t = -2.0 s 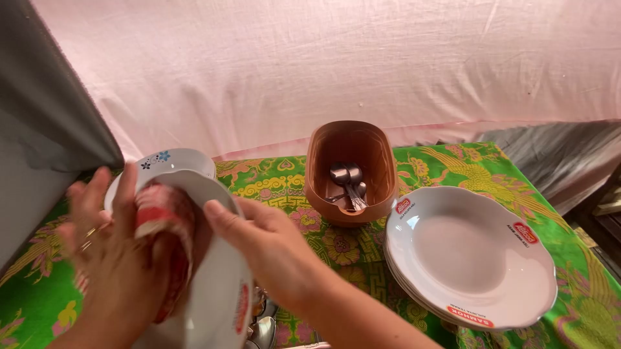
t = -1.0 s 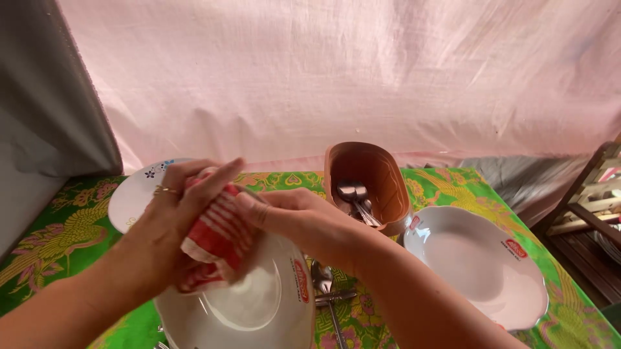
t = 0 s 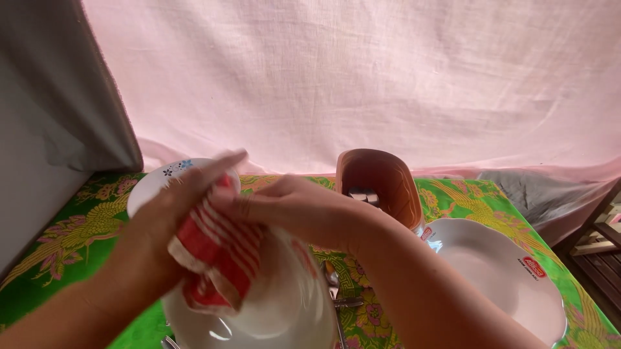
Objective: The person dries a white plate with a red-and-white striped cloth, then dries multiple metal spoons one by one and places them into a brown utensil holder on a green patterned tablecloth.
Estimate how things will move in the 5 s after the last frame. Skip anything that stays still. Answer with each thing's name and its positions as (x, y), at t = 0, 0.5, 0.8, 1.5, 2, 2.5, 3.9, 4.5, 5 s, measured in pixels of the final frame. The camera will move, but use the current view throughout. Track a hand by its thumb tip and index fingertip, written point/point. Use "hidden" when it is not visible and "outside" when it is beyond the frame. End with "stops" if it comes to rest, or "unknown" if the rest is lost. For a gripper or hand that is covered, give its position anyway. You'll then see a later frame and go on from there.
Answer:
white plate with red logos: (250, 291) (228, 289) (255, 259) (249, 270) (241, 280) (257, 284) (276, 283) (257, 231) (260, 272)
red-and-white striped cloth: (217, 250) (242, 246) (211, 228) (199, 217) (222, 230) (213, 241) (244, 249) (180, 204) (201, 239)
left hand: (229, 220)/(239, 159) (231, 222)/(286, 187) (215, 229)/(211, 152) (205, 234)/(212, 145) (229, 211)/(251, 154) (218, 230)/(232, 171) (252, 250)/(273, 176) (169, 194)/(169, 161) (214, 256)/(218, 176)
right hand: (227, 203)/(235, 237) (267, 260)/(254, 259) (293, 232)/(263, 210) (269, 215)/(250, 198) (280, 250)/(261, 244) (293, 251)/(279, 257) (303, 239)/(290, 248) (289, 216)/(270, 184) (282, 239)/(255, 231)

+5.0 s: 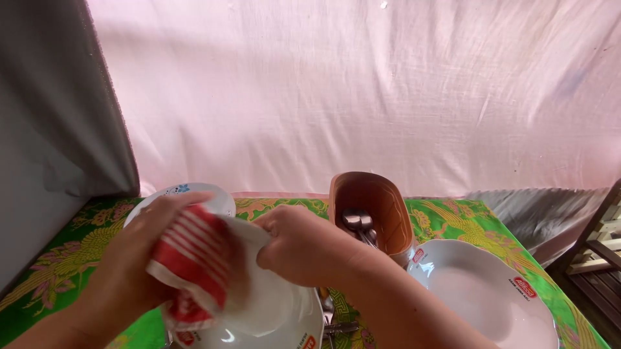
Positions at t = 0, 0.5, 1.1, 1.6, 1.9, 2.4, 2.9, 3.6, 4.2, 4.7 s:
white plate with red logos: (250, 296) (230, 269) (256, 287) (269, 301) (249, 277) (252, 300) (240, 289) (260, 285) (266, 303) (217, 264)
red-and-white striped cloth: (192, 264) (162, 240) (185, 274) (191, 286) (193, 242) (224, 259) (189, 242) (172, 271) (195, 279) (166, 226)
left hand: (204, 281)/(209, 201) (146, 242)/(163, 203) (184, 252)/(198, 224) (192, 274)/(214, 232) (191, 241)/(207, 191) (222, 266)/(243, 188) (195, 238)/(199, 166) (184, 252)/(192, 205) (187, 271)/(214, 204) (152, 225)/(172, 168)
right hand: (272, 262)/(246, 255) (266, 241)/(245, 216) (286, 249)/(265, 252) (290, 256)/(257, 259) (267, 231)/(242, 206) (282, 252)/(251, 258) (256, 239)/(238, 226) (290, 256)/(266, 255) (292, 262)/(249, 260) (274, 262)/(263, 248)

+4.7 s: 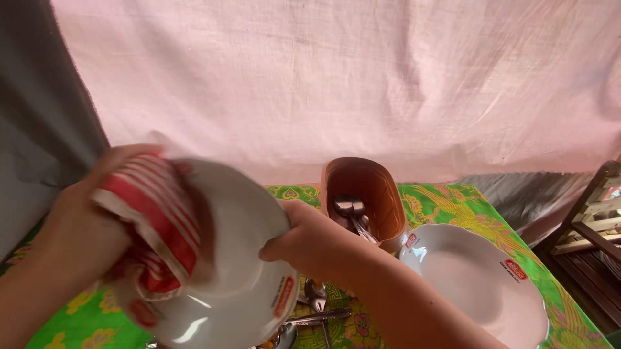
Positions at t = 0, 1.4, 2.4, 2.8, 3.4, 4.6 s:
white plate with red logos: (209, 257) (215, 235) (222, 252) (242, 292) (214, 254) (242, 273)
red-and-white striped cloth: (153, 218) (138, 214) (149, 241) (219, 243) (143, 229) (198, 241)
left hand: (138, 217)/(159, 157) (136, 208)/(150, 189) (145, 235)/(156, 229) (221, 258)/(249, 158) (144, 228)/(154, 212) (192, 247)/(208, 166)
right hand: (268, 254)/(257, 240) (270, 233)/(251, 215) (282, 199)/(251, 219) (267, 237)/(232, 225) (276, 205)/(248, 207) (288, 259)/(256, 235)

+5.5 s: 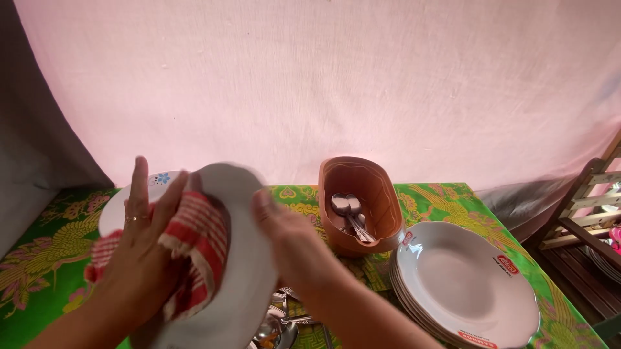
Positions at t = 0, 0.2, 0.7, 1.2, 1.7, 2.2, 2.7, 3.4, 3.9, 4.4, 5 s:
white plate with red logos: (218, 262) (201, 253) (213, 243) (227, 237) (251, 266) (260, 224) (211, 268) (152, 232) (146, 219) (147, 227) (157, 217)
red-and-white striped cloth: (189, 252) (234, 232) (155, 189) (155, 172) (219, 211) (196, 333) (196, 333) (196, 333) (196, 333) (196, 333) (207, 339)
left hand: (201, 267)/(191, 184) (255, 290)/(233, 208) (189, 262)/(199, 187) (159, 184)/(149, 166) (208, 219)/(207, 175) (187, 283)/(199, 257) (153, 271)/(165, 272) (94, 243)/(94, 232) (91, 227)/(89, 220) (89, 254)/(79, 232) outside/(200, 326)
right hand: (270, 190)/(245, 211) (277, 188)/(243, 219) (318, 195)/(275, 229) (296, 165)/(274, 170) (274, 175)/(254, 180) (258, 180)/(255, 200) (201, 317)/(212, 295) (217, 220)/(224, 201) (206, 217)/(211, 194) (207, 228)/(214, 200) (222, 328)/(225, 302)

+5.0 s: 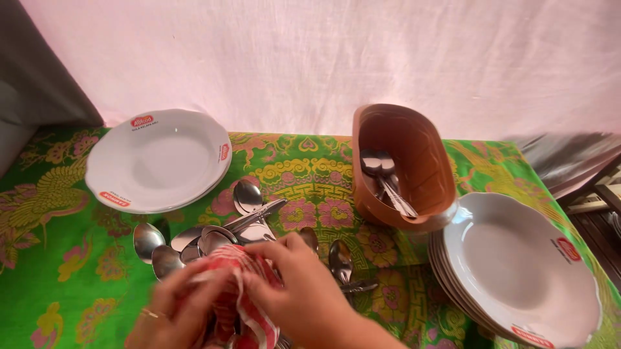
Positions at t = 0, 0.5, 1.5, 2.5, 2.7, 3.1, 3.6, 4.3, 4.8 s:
red-and-white striped cloth: (231, 291) (239, 304) (340, 280) (230, 281) (182, 244) (197, 276) (185, 222) (281, 182) (403, 184)
metal spoon: hidden hidden hidden (276, 267) (267, 268) (246, 231) (257, 247) (343, 225) (362, 232)
left hand: (221, 327)/(220, 274) (218, 305)/(235, 256) (329, 282)/(337, 241) (228, 257)/(230, 206) (202, 230)/(190, 193) (200, 238)/(202, 192) (220, 196)/(205, 171) (266, 178)/(268, 141) (368, 160)/(385, 108)
right hand: (246, 281)/(247, 252) (258, 292)/(251, 269) (355, 257)/(357, 253) (277, 252)/(266, 226) (270, 231)/(262, 251) (240, 204)/(223, 225) (262, 219)/(255, 226) (332, 205)/(321, 221) (343, 206)/(361, 222)

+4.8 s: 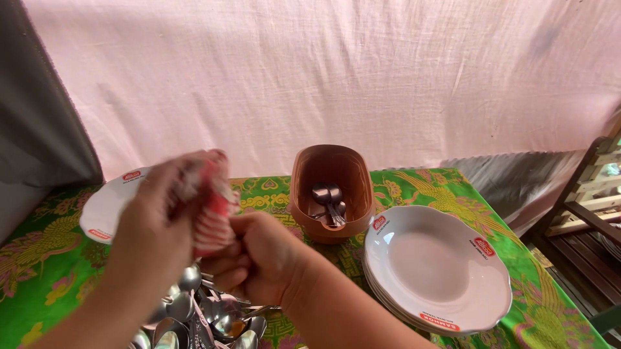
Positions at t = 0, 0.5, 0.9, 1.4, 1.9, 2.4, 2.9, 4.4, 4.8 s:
red-and-white striped cloth: (209, 204) (220, 211) (225, 238) (197, 232) (207, 223) (135, 228) (196, 232) (193, 221) (192, 229)
metal spoon: (228, 242) (229, 266) (226, 291) (209, 286) (226, 273) (207, 242) (219, 276) (208, 269) (208, 222)
left hand: (205, 193)/(215, 162) (219, 189)/(223, 175) (231, 214)/(238, 197) (203, 218)/(212, 201) (214, 221)/(212, 189) (140, 189)/(168, 200) (188, 220)/(201, 195) (190, 221)/(197, 212) (190, 221)/(200, 205)
right hand: (215, 226)/(222, 235) (223, 256)/(232, 267) (215, 269)/(220, 285) (201, 274)/(217, 288) (210, 241)/(212, 258) (210, 229)/(197, 257) (212, 248)/(221, 269) (210, 242)/(213, 275) (212, 232)/(201, 253)

